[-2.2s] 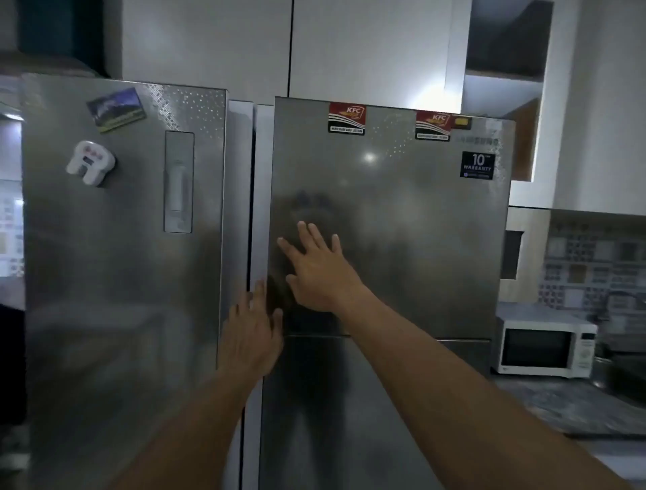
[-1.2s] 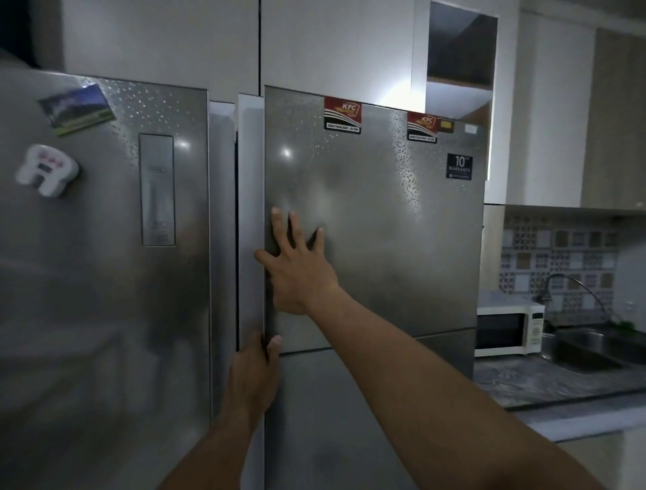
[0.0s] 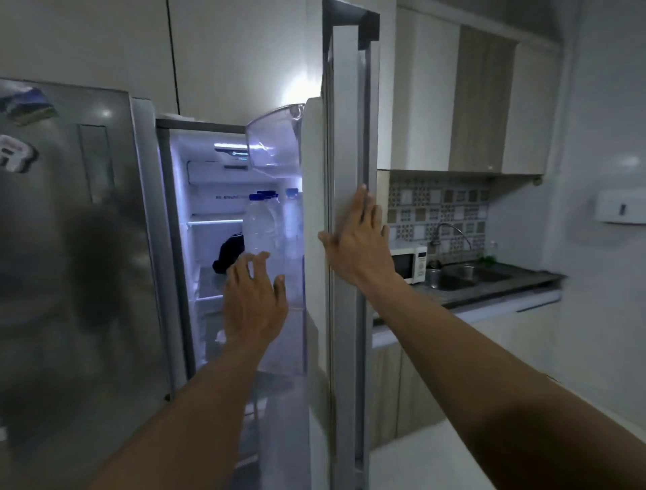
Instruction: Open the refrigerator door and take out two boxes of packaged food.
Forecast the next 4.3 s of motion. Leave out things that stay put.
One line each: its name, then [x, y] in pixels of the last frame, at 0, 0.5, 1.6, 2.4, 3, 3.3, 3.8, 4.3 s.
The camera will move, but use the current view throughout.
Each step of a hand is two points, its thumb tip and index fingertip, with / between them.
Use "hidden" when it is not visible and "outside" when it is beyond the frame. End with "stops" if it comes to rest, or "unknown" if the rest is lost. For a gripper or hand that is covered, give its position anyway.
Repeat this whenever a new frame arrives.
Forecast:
stainless steel refrigerator door: [338, 303] [362, 310] [411, 288] [409, 284] [403, 283] stops
left hand: [278, 276]/[265, 257] [333, 277]/[327, 255] [416, 253]/[394, 228] [414, 250]/[399, 225] [422, 252]/[407, 227] [424, 252]/[410, 227] [426, 250]/[412, 225] [389, 248]/[378, 223]
right hand: [323, 229]/[367, 187] [420, 242]/[449, 195] [456, 247]/[478, 222] [457, 246]/[485, 222] [462, 257]/[482, 227] [462, 256]/[480, 227] [462, 256]/[481, 226] [420, 243]/[429, 218]

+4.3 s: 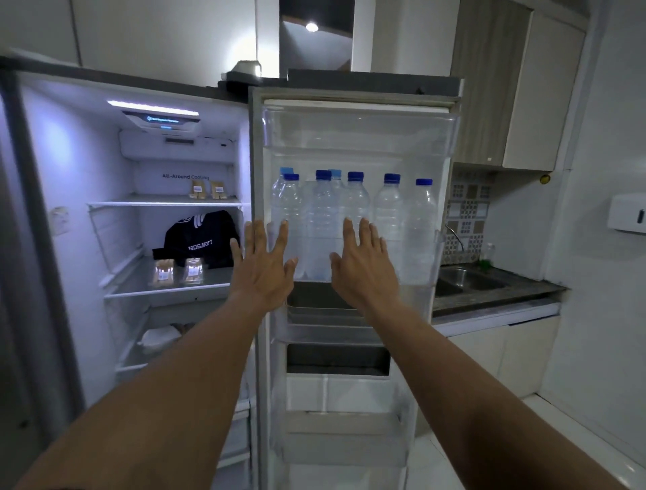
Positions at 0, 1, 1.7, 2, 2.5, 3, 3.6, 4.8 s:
clear plastic sandwich box: [164, 273] [164, 273] [164, 273] [164, 269] [164, 269] [162, 270] [154, 247] [186, 274]
clear plastic sandwich box: [194, 271] [194, 271] [194, 271] [191, 268] [197, 267] [199, 266] [197, 245] [274, 286]
left hand: [295, 254]/[281, 217] [130, 263]/[124, 239] [162, 259]/[155, 244] [172, 265]/[166, 249] [179, 274]/[164, 255] [175, 279]/[162, 262] [165, 261]/[150, 237] [194, 312]/[186, 257]
right hand: [334, 249]/[353, 215] [167, 265]/[184, 241] [191, 260]/[202, 246] [183, 264]/[195, 248] [180, 275]/[197, 254] [185, 275]/[202, 253] [183, 258]/[202, 233] [234, 317]/[282, 259]

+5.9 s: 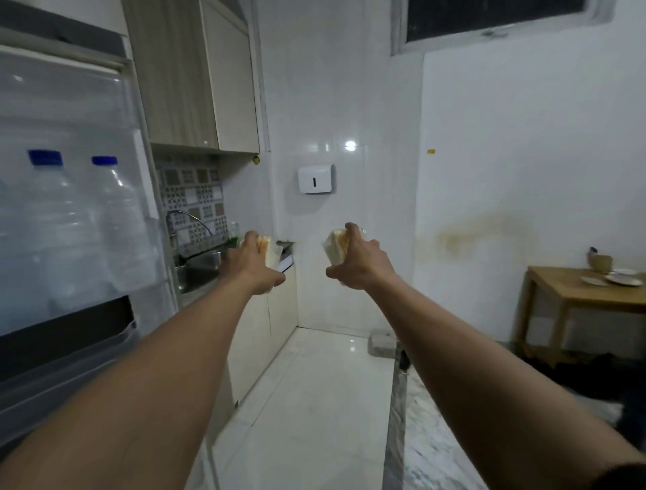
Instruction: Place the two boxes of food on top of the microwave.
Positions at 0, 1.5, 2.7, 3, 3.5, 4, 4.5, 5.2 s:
clear plastic sandwich box: [262, 253] [220, 220] [119, 228] [100, 235] [79, 246] [71, 248] stops
clear plastic sandwich box: [339, 248] [253, 215] [148, 225] [130, 231] [105, 240] [96, 242] stops
left hand: [282, 279]/[257, 237] [235, 230]/[214, 214] [135, 235]/[111, 220] [116, 241]/[91, 227] [93, 251]/[67, 237] [87, 251]/[59, 239] [80, 233]/[59, 233] [91, 221]/[71, 217]
right hand: [327, 271]/[348, 229] [253, 226]/[254, 204] [152, 231]/[150, 214] [132, 237]/[130, 222] [105, 245]/[104, 230] [97, 245]/[97, 231] [99, 234]/[101, 222] [97, 218]/[88, 208]

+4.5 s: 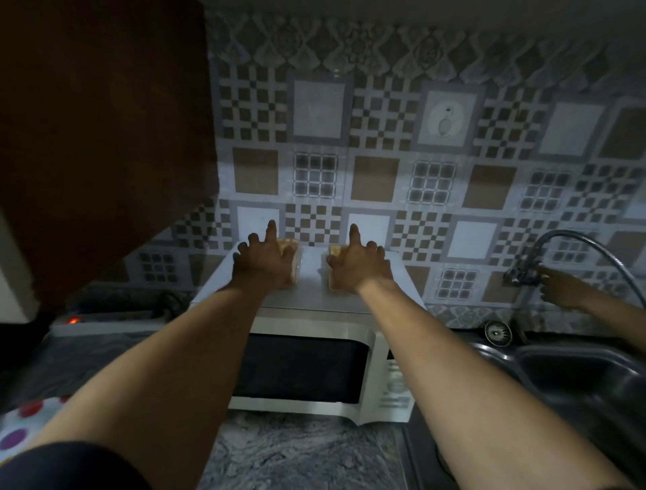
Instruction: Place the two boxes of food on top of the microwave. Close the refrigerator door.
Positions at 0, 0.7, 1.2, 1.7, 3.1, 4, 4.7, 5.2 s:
left hand: [293, 242]/[271, 224] [62, 304]/[14, 250] unknown
right hand: [330, 256]/[357, 225] [211, 259]/[240, 201] unknown

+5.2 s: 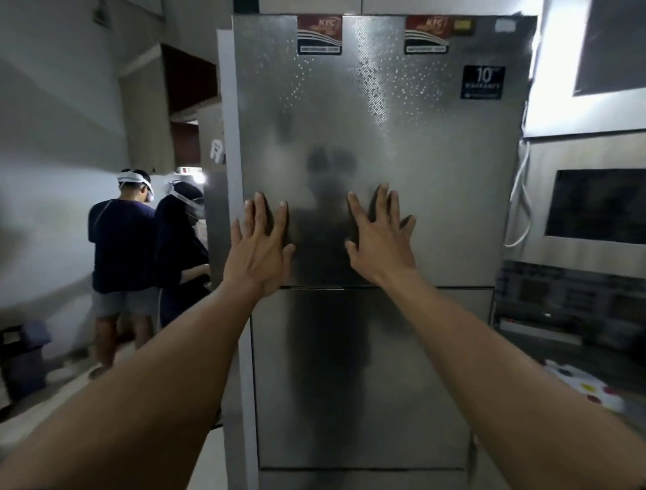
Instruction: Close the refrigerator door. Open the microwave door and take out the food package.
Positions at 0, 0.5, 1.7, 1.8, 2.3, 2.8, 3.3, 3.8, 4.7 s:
stainless steel refrigerator door: [371, 288] [358, 274] [431, 282] [431, 282] [431, 282] [431, 282] hidden hidden hidden
left hand: [293, 242]/[280, 200] [302, 232]/[295, 198] [373, 245]/[376, 211] [392, 252]/[401, 217] [580, 314]/[599, 267] outside outside outside outside
right hand: [349, 239]/[355, 190] [347, 236]/[360, 194] [406, 272]/[432, 232] [426, 286]/[457, 247] outside outside outside outside outside

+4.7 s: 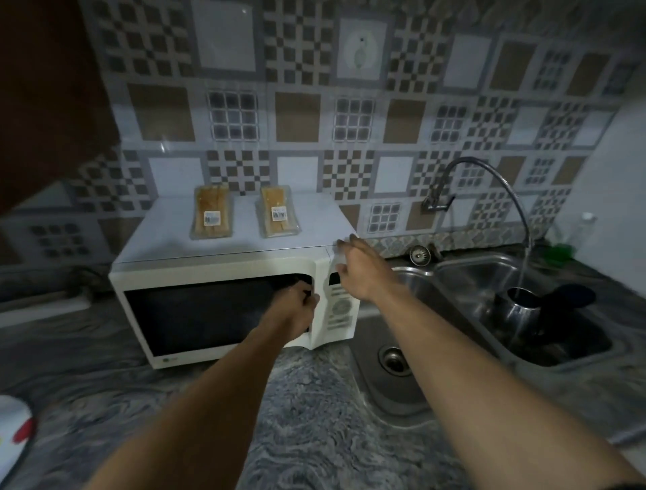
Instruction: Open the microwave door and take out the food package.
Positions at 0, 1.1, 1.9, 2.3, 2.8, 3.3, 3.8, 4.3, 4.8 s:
white microwave door with dark window: [222, 313] [236, 310] [257, 325] [263, 340] [241, 389] [159, 442] [14, 462] [77, 311] [77, 311]
left hand: [315, 295]/[310, 294] [317, 300]/[319, 307] [295, 278]/[286, 269] [287, 279]/[284, 279] [233, 313]/[220, 311] [171, 329]/[136, 307] [144, 326]/[106, 295] [171, 296]/[136, 265] [221, 214]/[181, 171]
right hand: [343, 264]/[340, 239] [348, 258]/[341, 243] [363, 270]/[346, 244] [350, 272]/[339, 255] [320, 282]/[318, 264] [293, 292]/[298, 247] [287, 295]/[292, 248] [285, 280]/[296, 233] [263, 216]/[291, 180]

